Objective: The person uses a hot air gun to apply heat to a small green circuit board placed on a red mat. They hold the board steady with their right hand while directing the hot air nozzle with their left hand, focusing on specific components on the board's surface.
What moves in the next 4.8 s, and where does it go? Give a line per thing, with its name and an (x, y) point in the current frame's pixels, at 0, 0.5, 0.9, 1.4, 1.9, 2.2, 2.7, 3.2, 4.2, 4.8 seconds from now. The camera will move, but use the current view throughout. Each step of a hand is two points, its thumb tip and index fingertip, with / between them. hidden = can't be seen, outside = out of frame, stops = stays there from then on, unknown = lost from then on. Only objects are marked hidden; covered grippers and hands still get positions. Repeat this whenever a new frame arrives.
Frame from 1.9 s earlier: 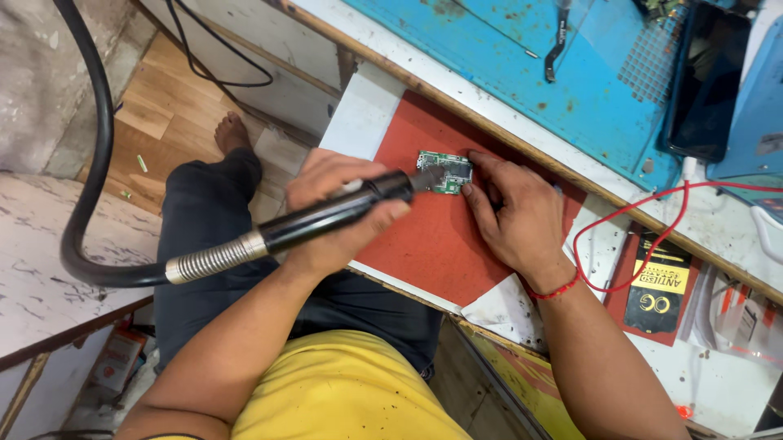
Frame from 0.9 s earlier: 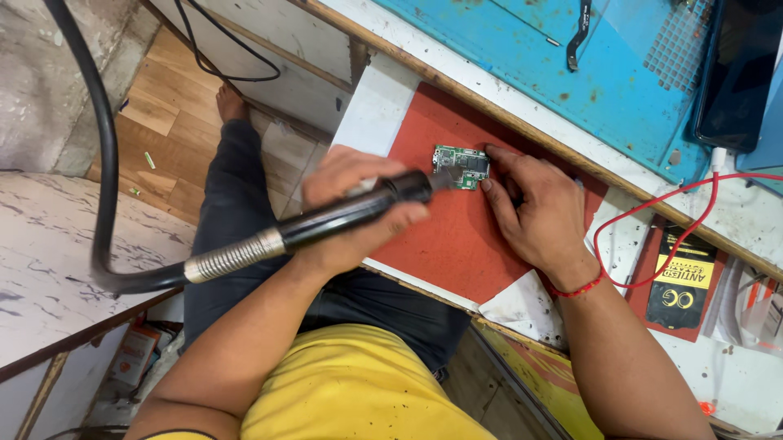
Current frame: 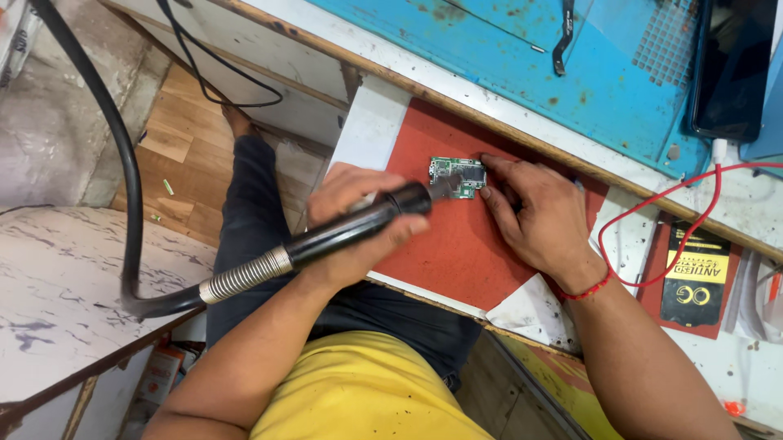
black hot air gun: (336, 233) (346, 242) (336, 232) (345, 237) (347, 244) (338, 231) (341, 235) (350, 243) (342, 234) (348, 243)

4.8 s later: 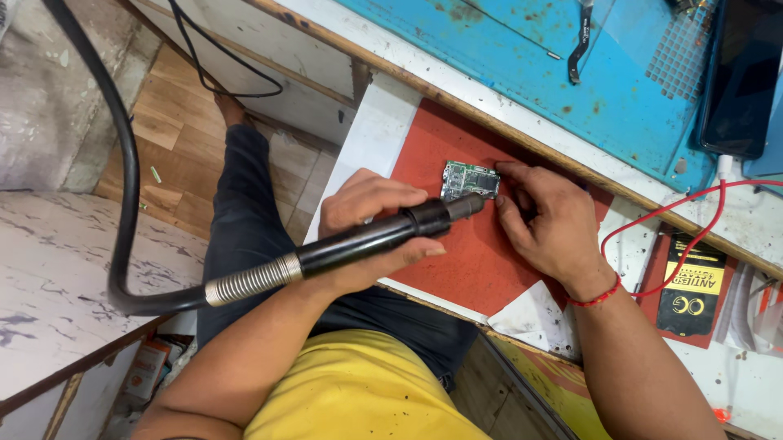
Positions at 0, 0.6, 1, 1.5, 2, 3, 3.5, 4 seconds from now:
black hot air gun: (351, 244) (339, 230) (339, 235) (339, 229) (346, 238) (346, 241) (330, 235) (328, 230)
left hand: (438, 244)/(416, 191) (433, 241)/(413, 190) (430, 226)/(405, 181) (434, 231)/(408, 184) (437, 248)/(416, 194) (434, 235)/(412, 188) (422, 220)/(396, 180) (424, 233)/(405, 193)

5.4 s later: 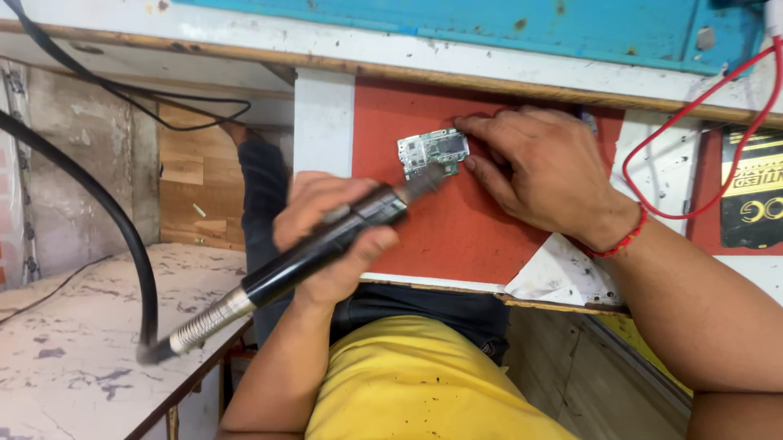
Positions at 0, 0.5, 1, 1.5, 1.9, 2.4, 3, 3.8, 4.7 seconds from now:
black hot air gun: (303, 257) (316, 257) (318, 259) (310, 256) (324, 259) (317, 261) (300, 250) (316, 253) (317, 234)
small green circuit board: (433, 153) (435, 151) (435, 151) (437, 151) (437, 151) (437, 150) (438, 150) (439, 148) (441, 128)
left hand: (401, 235)/(367, 191) (400, 229)/(365, 186) (404, 229)/(372, 186) (400, 222)/(363, 179) (409, 235)/(372, 188) (403, 232)/(369, 187) (402, 226)/(368, 183) (403, 215)/(366, 173) (398, 200)/(360, 166)
right hand: (470, 164)/(462, 125) (473, 157)/(463, 121) (472, 158)/(462, 122) (474, 157)/(465, 122) (474, 159)/(465, 121) (474, 159)/(465, 121) (476, 157)/(467, 120) (476, 155)/(465, 118) (477, 136)/(464, 99)

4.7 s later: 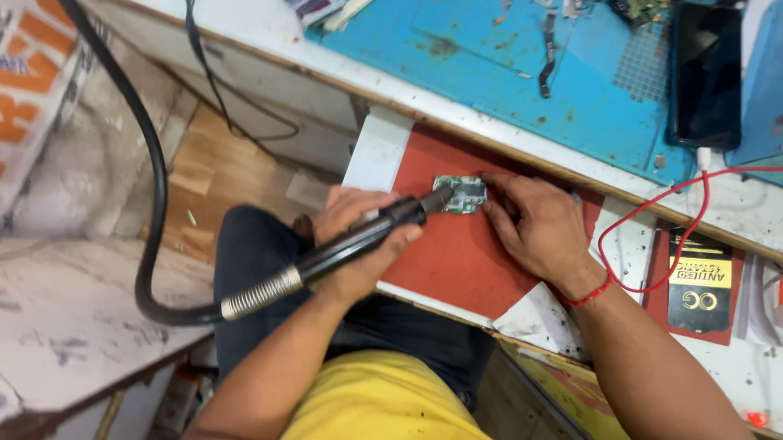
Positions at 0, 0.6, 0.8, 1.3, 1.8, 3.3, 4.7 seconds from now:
black hot air gun: (346, 246) (335, 259) (335, 257) (346, 257) (343, 264) (336, 257) (338, 265)
left hand: (421, 235)/(397, 201) (415, 264)/(398, 221) (419, 260)/(399, 215) (428, 266)/(410, 216) (425, 266)/(406, 218) (416, 242)/(389, 204) (419, 255)/(391, 209)

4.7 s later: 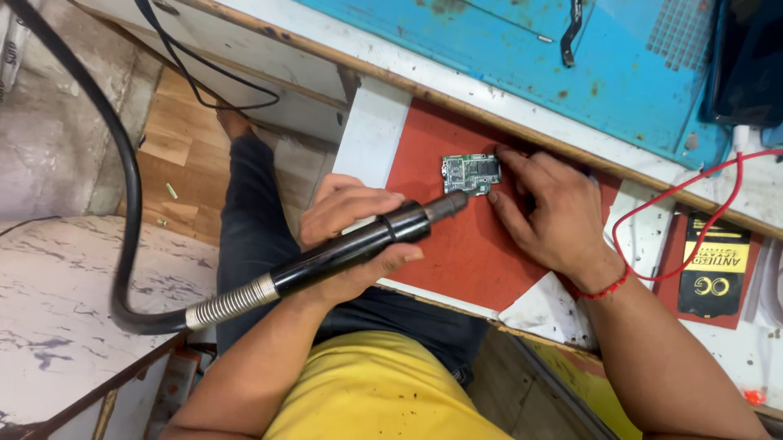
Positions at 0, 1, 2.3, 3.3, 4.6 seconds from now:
black hot air gun: (330, 257) (325, 232) (335, 253) (329, 243) (340, 249)
small green circuit board: (471, 172) (452, 173) (454, 178) (457, 190) (454, 181)
left hand: (419, 242)/(387, 192) (414, 220)/(387, 178) (424, 246)/(398, 196) (422, 238)/(394, 190) (429, 247)/(403, 194)
right hand: (494, 195)/(499, 154) (480, 185)/(483, 154) (483, 192)/(484, 161) (483, 199)/(483, 168) (483, 191)/(482, 163)

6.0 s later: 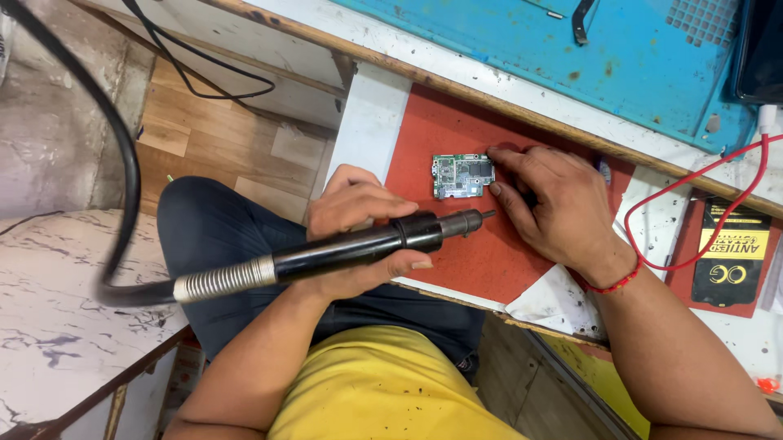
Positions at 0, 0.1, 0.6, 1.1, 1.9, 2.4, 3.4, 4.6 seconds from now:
black hot air gun: (335, 251) (319, 242) (329, 235) (323, 228) (337, 245) (342, 246) (330, 235) (339, 238)
left hand: (427, 259)/(406, 204) (420, 229)/(391, 182) (429, 236)/(400, 185) (424, 219)/(391, 174) (429, 238)/(402, 184) (434, 238)/(406, 183) (426, 217)/(392, 171) (429, 222)/(396, 174)

